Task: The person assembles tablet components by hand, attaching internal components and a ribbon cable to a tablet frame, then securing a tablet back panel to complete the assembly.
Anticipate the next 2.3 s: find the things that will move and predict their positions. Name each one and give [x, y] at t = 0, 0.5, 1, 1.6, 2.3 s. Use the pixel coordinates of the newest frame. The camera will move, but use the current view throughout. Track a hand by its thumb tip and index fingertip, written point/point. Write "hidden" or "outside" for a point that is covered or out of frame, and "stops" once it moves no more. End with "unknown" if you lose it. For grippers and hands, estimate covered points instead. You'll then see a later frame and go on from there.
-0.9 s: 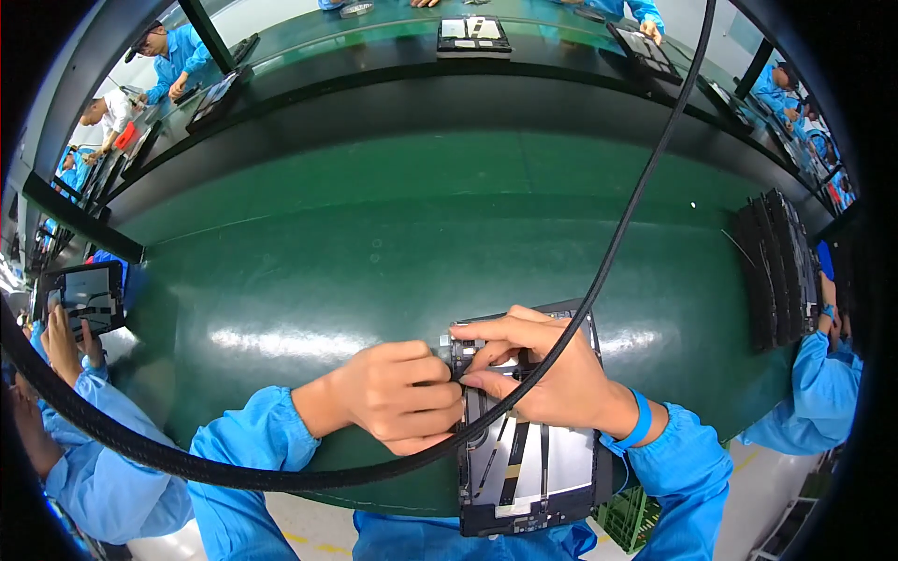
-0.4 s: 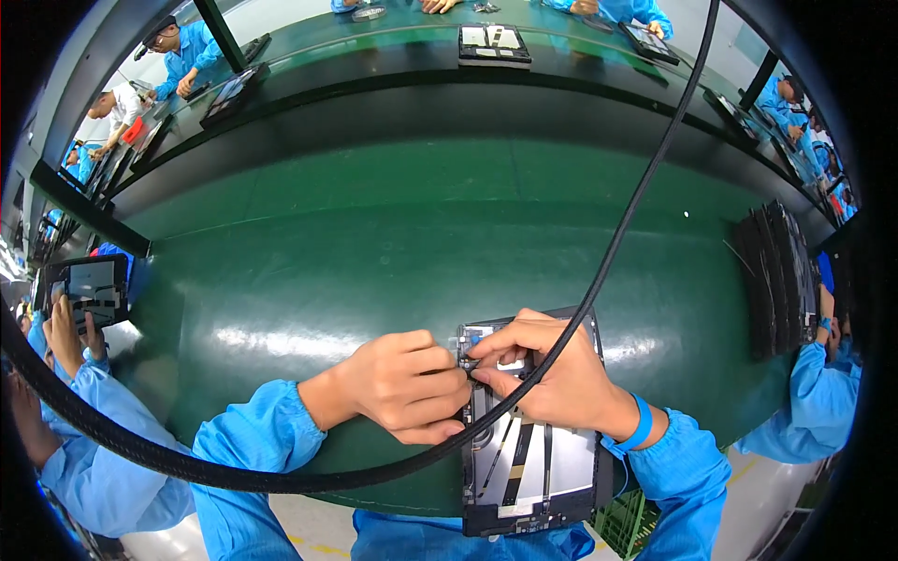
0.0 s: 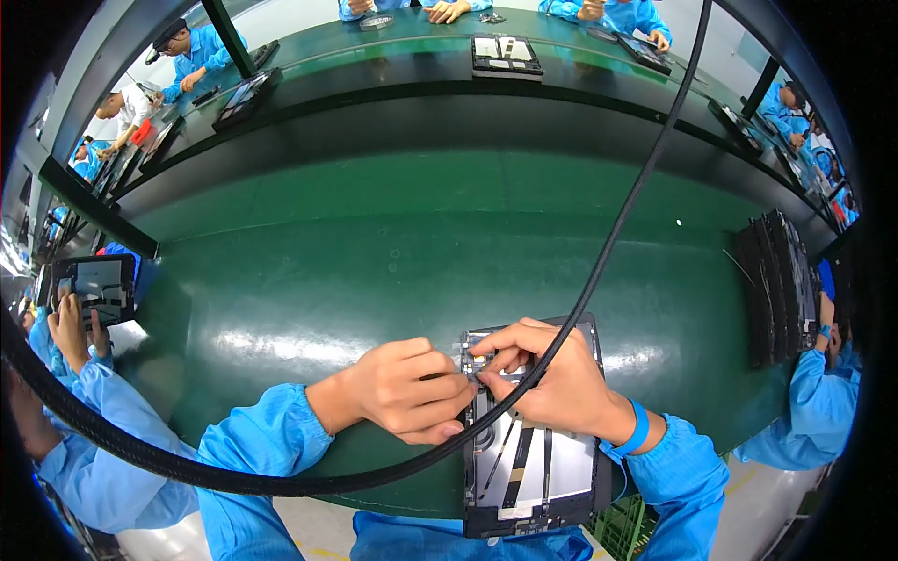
open tablet frame with ribbon cables: [533, 435] [533, 435] [531, 427] [439, 174] [368, 144]
open tablet frame with ribbon cables: [794, 280] [794, 280] [794, 280] [790, 258] [490, 417]
left hand: [460, 418]/[463, 390] [460, 405]/[462, 386] [487, 521]/[536, 495] [436, 240]/[453, 194] [400, 303]/[416, 287]
right hand: [490, 377]/[476, 349] [507, 357]/[491, 312] [779, 278]/[791, 260] [777, 305]/[816, 275] [510, 505]/[550, 432]

